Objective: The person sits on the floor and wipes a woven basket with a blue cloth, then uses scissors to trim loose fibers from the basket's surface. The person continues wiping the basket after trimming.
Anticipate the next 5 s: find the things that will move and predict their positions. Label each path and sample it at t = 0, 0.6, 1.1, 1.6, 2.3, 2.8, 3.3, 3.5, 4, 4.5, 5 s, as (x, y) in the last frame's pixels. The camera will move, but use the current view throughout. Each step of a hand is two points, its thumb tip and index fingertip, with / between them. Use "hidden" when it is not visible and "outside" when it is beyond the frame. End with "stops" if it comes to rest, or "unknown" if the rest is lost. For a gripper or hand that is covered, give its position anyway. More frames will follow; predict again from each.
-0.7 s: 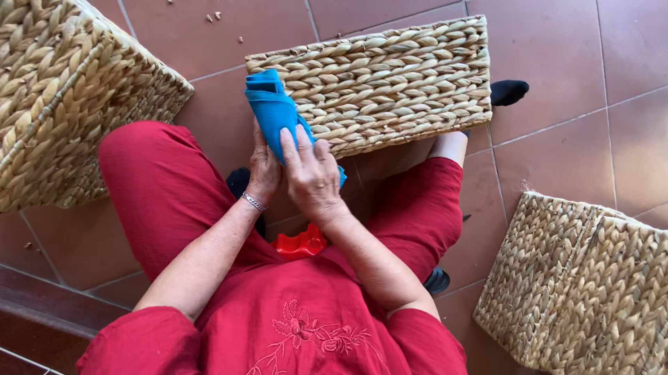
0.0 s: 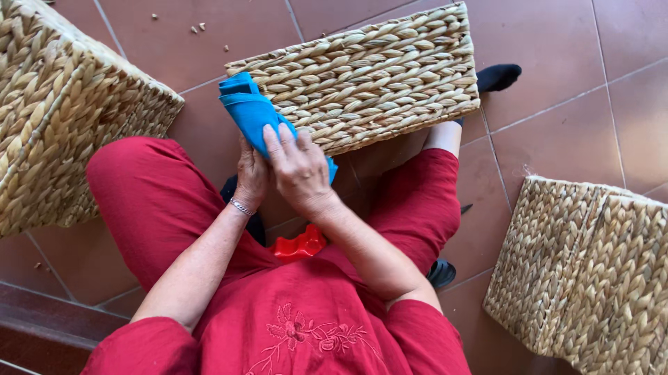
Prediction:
blue cloth: (261, 120) (338, 97) (436, 55) (252, 82) (328, 60) (352, 47) (341, 66) (346, 59) (351, 52) (368, 76) (373, 83)
left hand: (261, 138)/(248, 116) (262, 136)/(240, 113) (268, 121)/(240, 98) (287, 126)/(243, 84) (288, 126)/(238, 86) (288, 125)/(238, 83) (288, 124)/(237, 81) (288, 124)/(237, 80) (287, 124)/(237, 81) (289, 130)/(241, 85) (289, 140)/(244, 99)
right hand: (295, 150)/(282, 124) (351, 135)/(349, 107) (428, 81)/(440, 59) (289, 103)/(270, 78) (343, 84)/(352, 57) (361, 75)/(371, 43) (348, 89)/(356, 62) (345, 86)/(354, 64) (347, 82)/(366, 60) (383, 68)/(384, 61) (398, 71)/(398, 56)

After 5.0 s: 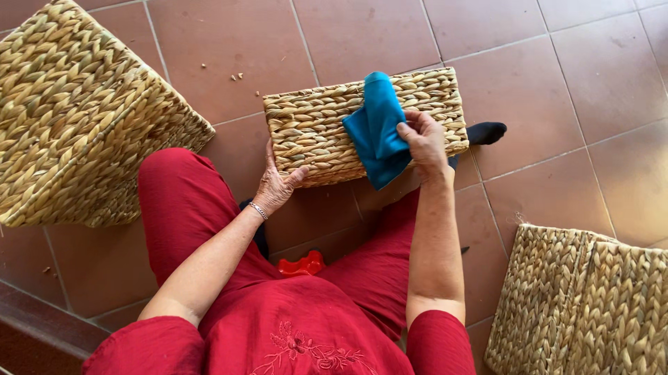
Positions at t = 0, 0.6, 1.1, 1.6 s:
blue cloth: (379, 130) (428, 127) (420, 103) (396, 131)
right hand: (400, 122)/(400, 111) (475, 126)/(469, 114) (447, 101)/(450, 91) (438, 120)/(448, 111)

